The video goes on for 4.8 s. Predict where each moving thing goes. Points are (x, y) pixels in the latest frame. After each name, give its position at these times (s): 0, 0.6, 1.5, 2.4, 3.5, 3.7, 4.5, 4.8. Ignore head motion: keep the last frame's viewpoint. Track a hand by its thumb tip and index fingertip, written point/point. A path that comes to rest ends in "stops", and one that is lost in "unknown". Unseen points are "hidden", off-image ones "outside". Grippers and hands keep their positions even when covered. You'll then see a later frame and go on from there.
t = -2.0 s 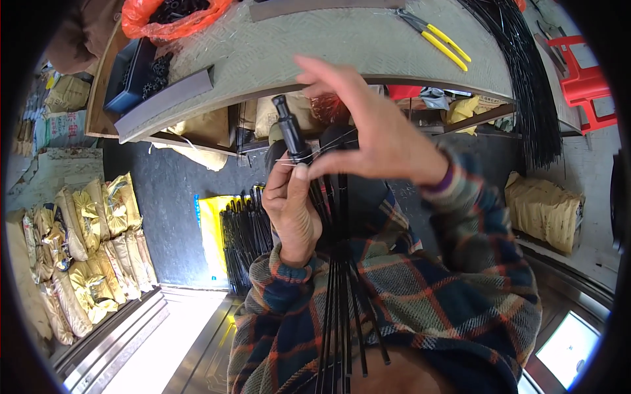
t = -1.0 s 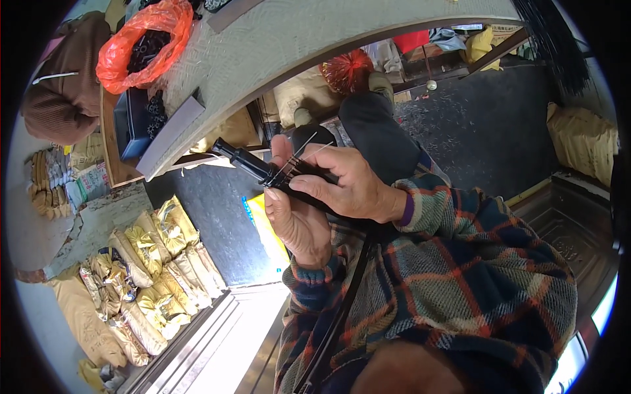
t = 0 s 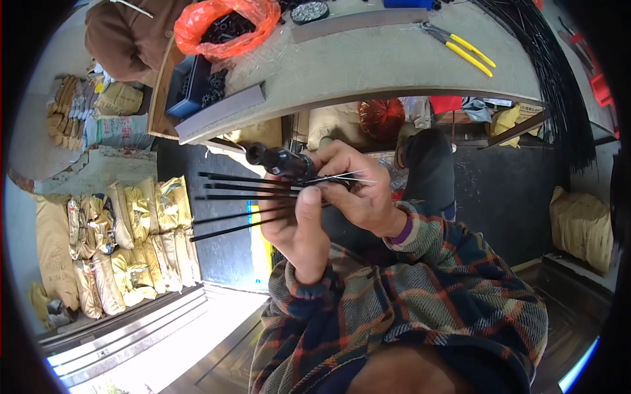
black umbrella rib assembly with runner: (301, 175) (272, 196) (278, 195) (273, 196) (279, 205) (278, 207) (280, 213) (279, 217)
left hand: (299, 190)/(279, 162) (261, 200)/(252, 189) (263, 202)/(256, 185) (268, 206)/(258, 191) (266, 209)/(261, 191) (265, 212)/(264, 192) (259, 223)/(272, 198) (261, 231)/(277, 206)
right hand: (315, 188)/(320, 179) (284, 196)/(286, 182) (285, 199)/(287, 188) (285, 199)/(285, 183) (289, 207)/(288, 197) (288, 207)/(288, 197) (290, 217)/(291, 210) (291, 227)/(296, 211)

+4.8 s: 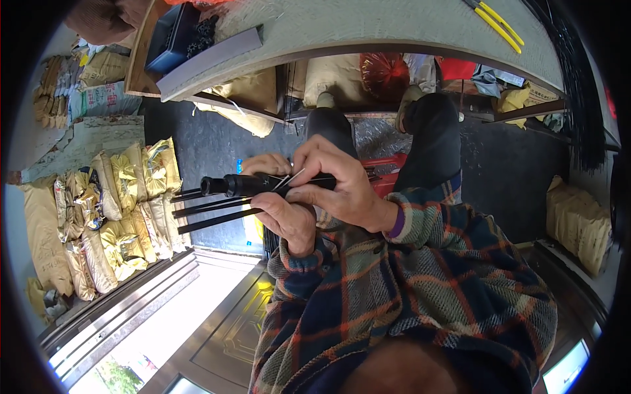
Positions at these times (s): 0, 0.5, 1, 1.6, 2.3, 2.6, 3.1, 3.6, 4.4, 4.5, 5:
black umbrella rib assembly with runner: (276, 185) (278, 190) (316, 135) (333, 155) (341, 158) (338, 154) (341, 160) (352, 210) (347, 206) (341, 200) (337, 184)
yellow-handled end-cutting pliers: (485, 15) (485, 15) (479, 6) (421, 92) (416, 138) (416, 129) (417, 145) (438, 201) (431, 193) (424, 174) (407, 157)
left hand: (253, 206)/(273, 170) (290, 196)/(288, 167) (349, 131)/(336, 117) (359, 149)/(347, 144) (358, 156)/(349, 146) (355, 155)/(347, 144) (363, 161)/(356, 149) (382, 237)/(395, 187) (381, 238)/(393, 181) (382, 217)/(386, 184) (386, 196)/(361, 148)
right hand: (290, 197)/(297, 177) (298, 190)/(286, 149) (466, 20)/(478, 12) (437, 88)/(422, 69) (421, 111)/(423, 114) (419, 94)/(427, 108) (430, 127)/(424, 122) (477, 243)/(434, 198) (469, 229)/(442, 192) (458, 199)/(443, 167) (429, 167)/(418, 145)

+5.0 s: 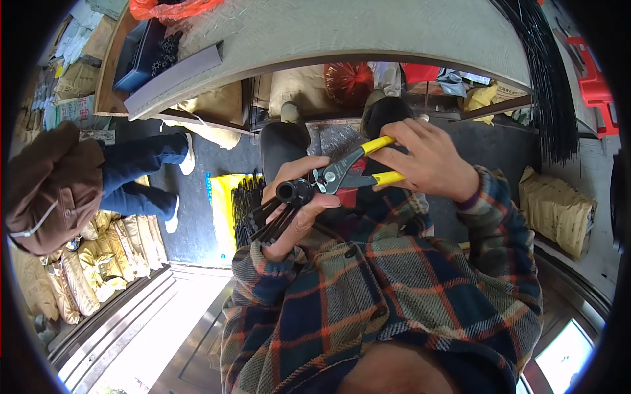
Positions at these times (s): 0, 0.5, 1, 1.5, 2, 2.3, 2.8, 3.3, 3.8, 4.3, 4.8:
black umbrella rib assembly with runner: (299, 194) (262, 202) (262, 200) (255, 197) (251, 192) (262, 208) (259, 196) (254, 184) (243, 166) (232, 178) (234, 180)
yellow-handled end-cutting pliers: (367, 164) (285, 129) (276, 118) (315, 144) (316, 158) (340, 197) (333, 175) (325, 162) (309, 196) (302, 158) (307, 164)
left hand: (346, 204)/(321, 158) (295, 186)/(250, 145) (288, 184)/(257, 153) (280, 181)/(245, 144) (281, 177)/(238, 138) (287, 228)/(283, 169) (288, 210)/(280, 163) (242, 185)/(268, 151) (200, 174)/(276, 151) (196, 193)/(249, 153) (201, 193)/(252, 158)
right hand: (391, 172)/(378, 152) (290, 198)/(282, 160) (283, 178)/(290, 169) (328, 115)/(299, 107) (351, 150)/(334, 143) (380, 222)/(350, 190) (375, 188)/(352, 158) (355, 162)/(333, 149) (341, 200)/(336, 221) (319, 175)/(296, 148) (329, 174)/(295, 140)

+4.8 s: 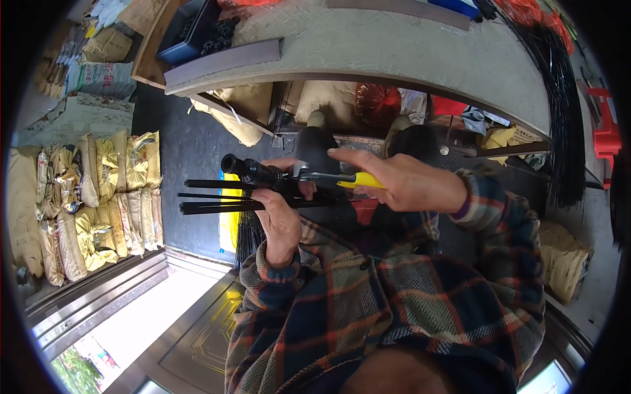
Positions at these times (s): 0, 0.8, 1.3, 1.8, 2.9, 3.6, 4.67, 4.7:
black umbrella rib assembly with runner: (280, 183) (307, 155) (293, 155) (324, 183) (322, 215) (316, 201) (310, 209) (310, 209)
yellow-handled end-cutting pliers: (349, 180) outside outside (401, 114) (403, 178) (393, 177) (400, 191) (400, 190)
left hand: (247, 190)/(299, 165) (297, 151)/(325, 143) (282, 153)/(315, 143) (299, 190)/(335, 165) (311, 221)/(334, 191) (298, 214)/(335, 180) (283, 221)/(326, 195) (284, 222)/(327, 196)
right hand: (366, 193)/(341, 155) outside outside (359, 174)/(354, 170) (351, 215)/(349, 201) (419, 168)/(405, 142) (430, 199)/(414, 193) (430, 198)/(413, 193)

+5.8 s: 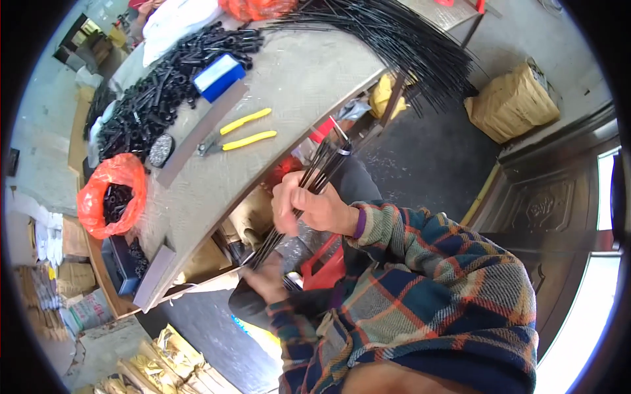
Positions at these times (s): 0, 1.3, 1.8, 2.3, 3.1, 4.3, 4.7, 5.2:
black umbrella rib assembly with runner: (301, 195) (231, 299) (232, 304) (242, 235) (249, 236) (244, 286) (247, 295) (253, 308)
small black notched plastic ring: hidden hidden (145, 225) (221, 223) (233, 219) (233, 283) (237, 297) (244, 318)
left hand: (256, 255)/(270, 246) (236, 298)/(233, 288) (240, 306)/(236, 294) (253, 235)/(233, 223) (245, 233)/(234, 220) (230, 295)/(223, 279) (233, 312)/(228, 294) (241, 326)/(242, 313)
right hand: (302, 205)/(280, 202) (162, 222)/(160, 222) (152, 224)/(141, 218) (230, 218)/(222, 216) (248, 212)/(233, 212) (252, 296)/(250, 276) (255, 309)/(253, 288) (263, 325)/(258, 301)

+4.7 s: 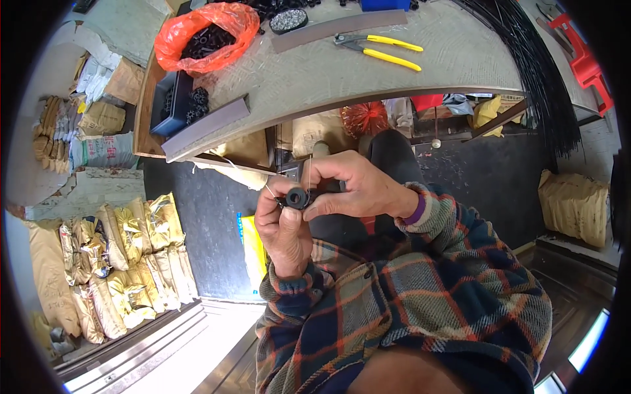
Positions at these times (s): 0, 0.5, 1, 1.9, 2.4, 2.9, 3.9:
black umbrella rib assembly with runner: (310, 200) (307, 218) (304, 214) (314, 191) (298, 212) (308, 226) (332, 212)
small black notched plastic ring: (297, 198) (290, 225) (290, 221) (297, 189) (285, 221) (294, 233) (308, 205)
left hand: (287, 212)/(286, 190) (287, 232)/(287, 219) (287, 232)/(290, 216) (295, 198)/(286, 178) (293, 222)/(278, 193) (321, 231)/(310, 208) (311, 215)/(327, 196)
right hand: (308, 220)/(318, 197) (308, 243)/(314, 214) (309, 229)/(305, 202) (312, 198)/(304, 171) (316, 205)/(308, 189) (320, 220)/(306, 210) (348, 144)/(342, 133)

